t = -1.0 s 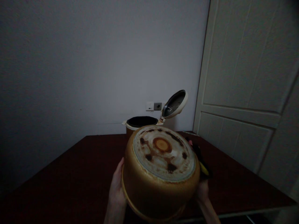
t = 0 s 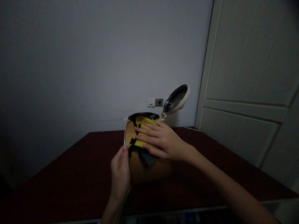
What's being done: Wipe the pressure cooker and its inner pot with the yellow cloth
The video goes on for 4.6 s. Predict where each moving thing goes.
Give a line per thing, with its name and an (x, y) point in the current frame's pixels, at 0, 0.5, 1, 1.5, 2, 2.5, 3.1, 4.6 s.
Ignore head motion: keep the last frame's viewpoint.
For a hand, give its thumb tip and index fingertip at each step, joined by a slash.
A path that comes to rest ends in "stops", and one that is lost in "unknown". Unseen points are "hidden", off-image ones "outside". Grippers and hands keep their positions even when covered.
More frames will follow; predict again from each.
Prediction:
gold inner pot: (149, 151) (151, 168) (154, 155) (151, 150) (152, 150) (146, 147) (149, 154) (154, 162)
yellow and gray cloth: (145, 136) (165, 125) (192, 156) (163, 174) (140, 127) (139, 106) (170, 131) (174, 143)
left hand: (127, 147)/(132, 145) (122, 148)/(128, 147) (124, 150)/(129, 143) (122, 146)/(131, 141) (146, 153)/(146, 148) (156, 159)/(153, 160) (162, 183)/(161, 179) (161, 182)/(161, 176)
right hand: (146, 149)/(134, 140) (157, 129)/(149, 128) (188, 163)/(186, 149) (150, 188)/(141, 182) (138, 140)/(126, 128) (141, 110)/(135, 108) (167, 134)/(161, 125) (171, 145)/(171, 138)

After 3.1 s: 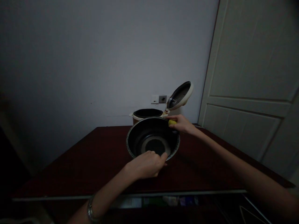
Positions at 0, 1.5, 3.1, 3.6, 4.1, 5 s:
gold inner pot: (153, 141) (157, 151) stops
yellow and gray cloth: (172, 124) (176, 137) (162, 157) (159, 163) (177, 159) (145, 153)
left hand: (164, 165)/(164, 162) (163, 167)/(164, 162) (143, 136)/(144, 132) stops
right hand: (170, 126)/(164, 118) (173, 138)/(174, 132) (148, 148)/(144, 156) (162, 166)/(157, 165) (178, 162)/(168, 159) (139, 154)/(138, 150)

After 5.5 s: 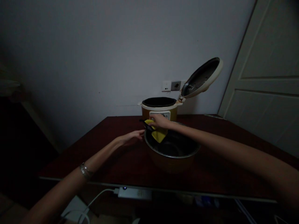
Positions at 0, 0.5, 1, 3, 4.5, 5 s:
gold inner pot: (172, 148) (172, 148) (172, 148) (172, 148) (158, 86) (159, 94)
yellow and gray cloth: (156, 131) (182, 120) (198, 143) (207, 147) stops
left hand: (144, 140)/(151, 134) (151, 125)/(153, 123) (151, 127)/(155, 124) (151, 122)/(149, 131) unknown
right hand: (150, 124)/(150, 121) (167, 121)/(164, 121) (184, 140)/(189, 137) (193, 126)/(193, 133) (176, 71)/(179, 69) (174, 80)/(177, 79)

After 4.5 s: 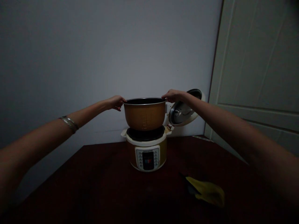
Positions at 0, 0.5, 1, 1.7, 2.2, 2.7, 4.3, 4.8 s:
gold inner pot: (145, 114) (146, 121) (146, 125) (146, 130) (146, 132) stops
white pressure cooker lid: (185, 109) (185, 109) (185, 109) (185, 109) (185, 109) (185, 109) (188, 107) (172, 105)
right hand: (163, 100)/(165, 99) (161, 107)/(164, 107) (161, 112)/(164, 113) (159, 119)/(160, 119) unknown

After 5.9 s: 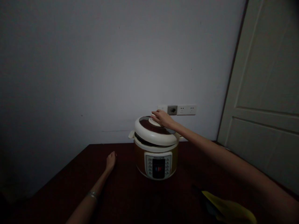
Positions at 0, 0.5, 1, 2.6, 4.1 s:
left hand: (114, 152)/(117, 156) (115, 152)/(116, 156) (115, 152)/(117, 157) (125, 119)/(126, 120) (163, 120)/(159, 121)
right hand: (151, 117)/(152, 115) (150, 119)/(151, 118) (150, 118)/(151, 118) (220, 145)/(216, 139) (210, 168)/(206, 161)

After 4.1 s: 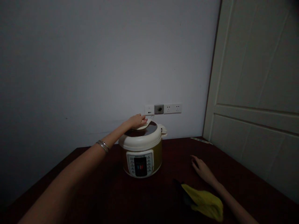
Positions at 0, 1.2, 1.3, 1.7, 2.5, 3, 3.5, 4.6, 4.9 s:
right hand: (193, 162)/(190, 156) (164, 134)/(161, 126) (164, 135)/(160, 127) (164, 135)/(160, 128) (164, 134)/(160, 128) (164, 134)/(160, 128) (164, 137)/(161, 127) stops

